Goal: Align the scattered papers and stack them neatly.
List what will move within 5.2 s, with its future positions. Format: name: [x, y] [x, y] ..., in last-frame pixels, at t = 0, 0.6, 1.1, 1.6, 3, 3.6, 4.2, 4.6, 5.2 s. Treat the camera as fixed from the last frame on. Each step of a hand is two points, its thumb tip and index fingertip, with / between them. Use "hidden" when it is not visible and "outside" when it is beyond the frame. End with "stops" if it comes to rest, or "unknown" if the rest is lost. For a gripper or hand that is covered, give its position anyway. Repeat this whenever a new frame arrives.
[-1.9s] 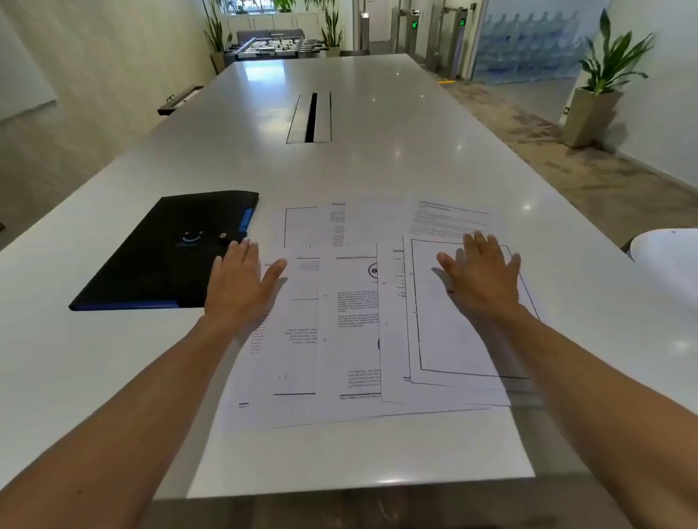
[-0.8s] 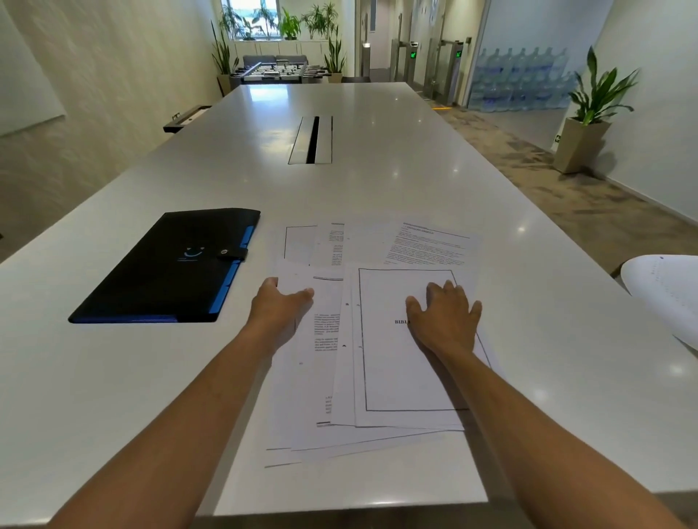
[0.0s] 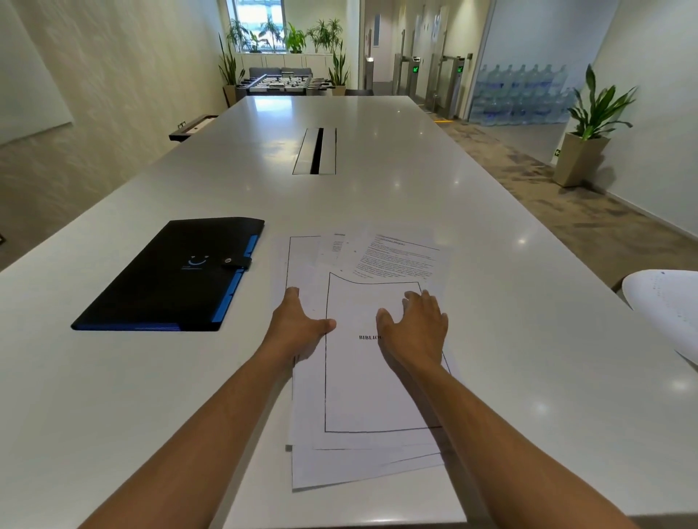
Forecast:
stack of white printed papers: [369, 344] [318, 313] [302, 213] [326, 162] [376, 284] [364, 284] [350, 288] [350, 288] [360, 239]
left hand: [334, 320]/[299, 289] [286, 274]/[271, 241] [253, 180]/[212, 136] [255, 128]/[211, 85] [300, 273]/[275, 260] [304, 270]/[274, 259] [315, 271]/[285, 271] [325, 282]/[297, 260] [327, 240]/[309, 208]
right hand: [384, 308]/[410, 292] [400, 311]/[417, 308] [388, 254]/[395, 248] [382, 191]/[388, 164] [432, 283]/[446, 270] [397, 284]/[415, 266] [380, 284]/[399, 267] [394, 279]/[410, 263] [401, 230]/[410, 211]

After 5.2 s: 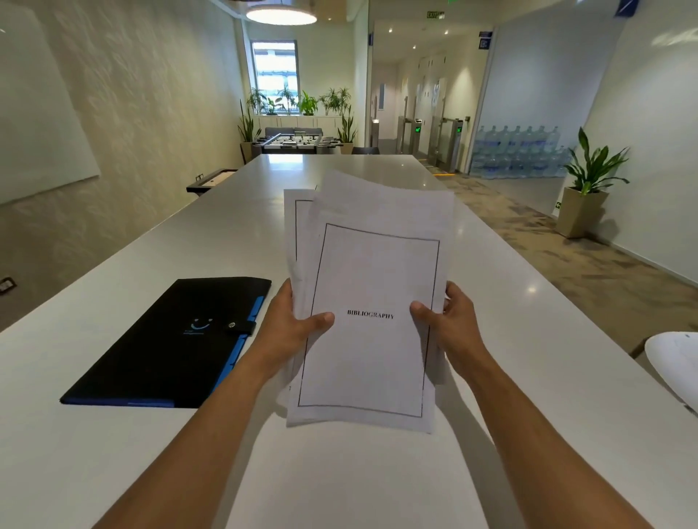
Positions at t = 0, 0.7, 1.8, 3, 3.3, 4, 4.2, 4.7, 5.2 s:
stack of white printed papers: [370, 312] [371, 304] [370, 306] [374, 301] [374, 304] [374, 301] stops
left hand: [336, 313]/[318, 279] [323, 287]/[299, 261] [327, 299]/[307, 270] [320, 296]/[319, 277] [323, 290]/[297, 264] [320, 236]/[315, 204] [312, 237]/[299, 201] [319, 279]/[315, 259] [335, 304]/[321, 284]
right hand: [412, 303]/[422, 283] [413, 302]/[433, 272] [409, 315]/[425, 282] [414, 314]/[416, 295] [415, 309]/[436, 275] [428, 249]/[443, 205] [429, 254]/[458, 200] [418, 300]/[424, 271] [417, 326]/[423, 304]

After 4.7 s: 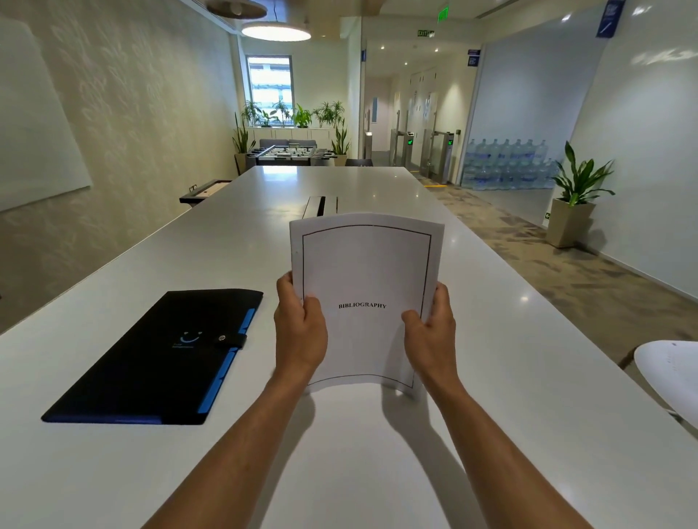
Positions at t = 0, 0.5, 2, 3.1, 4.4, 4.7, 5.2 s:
stack of white printed papers: [363, 305] [365, 308] [373, 334] [370, 336] [394, 305] [367, 292] [355, 291]
left hand: [309, 292]/[305, 271] [325, 316]/[311, 297] [314, 305]/[280, 278] [302, 308]/[297, 279] [301, 302]/[301, 309] [339, 309]/[327, 293] [313, 285]/[300, 282]
right hand: [409, 312]/[413, 283] [408, 338]/[413, 316] [440, 324]/[445, 311] [446, 311]/[454, 280] [464, 324]/[475, 306] [418, 339]/[431, 321] [434, 303]/[446, 281]

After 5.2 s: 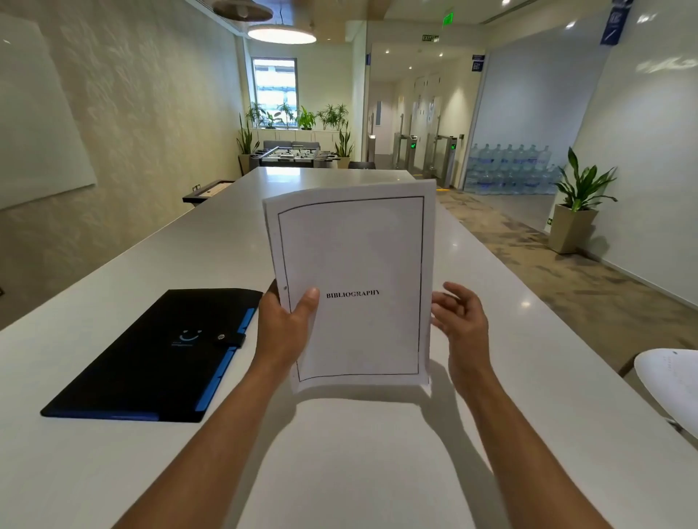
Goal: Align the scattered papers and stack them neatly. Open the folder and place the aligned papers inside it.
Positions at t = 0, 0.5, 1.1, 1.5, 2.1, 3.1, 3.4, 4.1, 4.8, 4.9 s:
stack of white printed papers: [353, 292] [367, 314] [369, 309] [367, 342] [362, 359] stops
left hand: [312, 286]/[299, 282] [332, 326]/[326, 311] [333, 324]/[323, 306] [325, 339]/[314, 323] [312, 365]/[314, 349] [210, 353]/[209, 336] [210, 356]/[209, 339] [207, 353]/[203, 339] [226, 359]/[222, 333] [230, 353]/[224, 327]
right hand: [432, 306]/[444, 285] [405, 326]/[414, 304] [416, 338]/[420, 318] [417, 359]/[424, 329] [411, 380]/[411, 366] [255, 346]/[262, 334] [220, 348]/[239, 347] [224, 338]/[238, 347] [246, 328]/[240, 336] [252, 325]/[246, 330]

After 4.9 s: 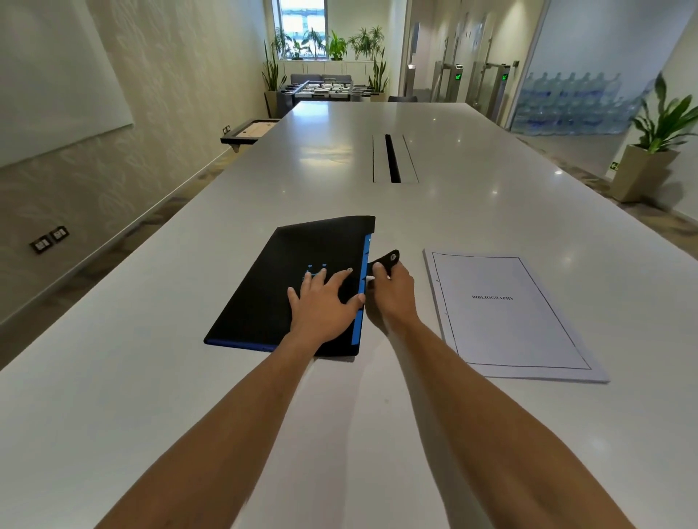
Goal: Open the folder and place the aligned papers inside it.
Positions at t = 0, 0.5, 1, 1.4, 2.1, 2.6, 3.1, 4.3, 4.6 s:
stack of white printed papers: [498, 304] [498, 304] [498, 304] [498, 304] [498, 304] [496, 308] [497, 307] [477, 241] [430, 275]
black and blue folder: [301, 282] [310, 277] [320, 272] [324, 273] [333, 285] [346, 289] [351, 291] [356, 290] [362, 290]
left hand: [362, 293]/[348, 266] [353, 269]/[347, 254] [367, 289]/[327, 233] [337, 273]/[331, 249] [371, 281]/[368, 284] [446, 314]/[394, 305] [444, 320]/[393, 304] [388, 289]/[389, 292] [393, 293]/[395, 298]
right hand: [379, 265]/[372, 269] [389, 274]/[380, 279] [393, 269]/[384, 272] [395, 269]/[388, 271] [500, 281]/[525, 267] [543, 313]/[562, 307] [550, 310]/[563, 315] [540, 270]/[538, 250] [481, 282]/[481, 269]

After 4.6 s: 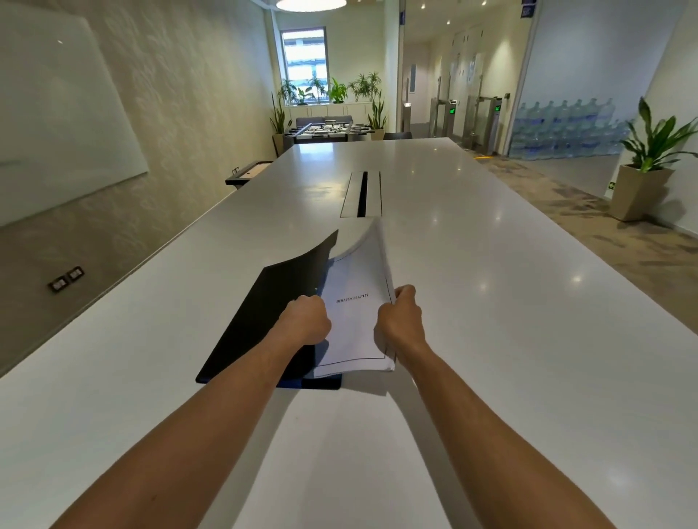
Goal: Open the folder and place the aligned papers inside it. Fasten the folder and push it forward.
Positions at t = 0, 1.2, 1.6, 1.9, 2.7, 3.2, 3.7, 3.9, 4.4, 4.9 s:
black and blue folder: [281, 317] [320, 326] [315, 326] [316, 327] [315, 328] [313, 326] [331, 322] [334, 307] [321, 254] [317, 246]
left hand: [317, 319]/[316, 324] [370, 326]/[375, 296] [377, 339]/[356, 333] [375, 343]/[360, 309] [376, 341]/[362, 312] [308, 319]/[291, 303] [282, 315]/[273, 301] [280, 305]/[279, 289] [283, 259]/[280, 247] [286, 252]/[286, 246]
right hand: [390, 307]/[393, 296] [385, 318]/[395, 297] [376, 319]/[377, 308] [377, 322]/[370, 313] [381, 323]/[376, 310] [369, 319]/[378, 325] [374, 316]/[384, 311] [368, 316]/[380, 294] [348, 264]/[369, 245] [342, 250]/[359, 237]

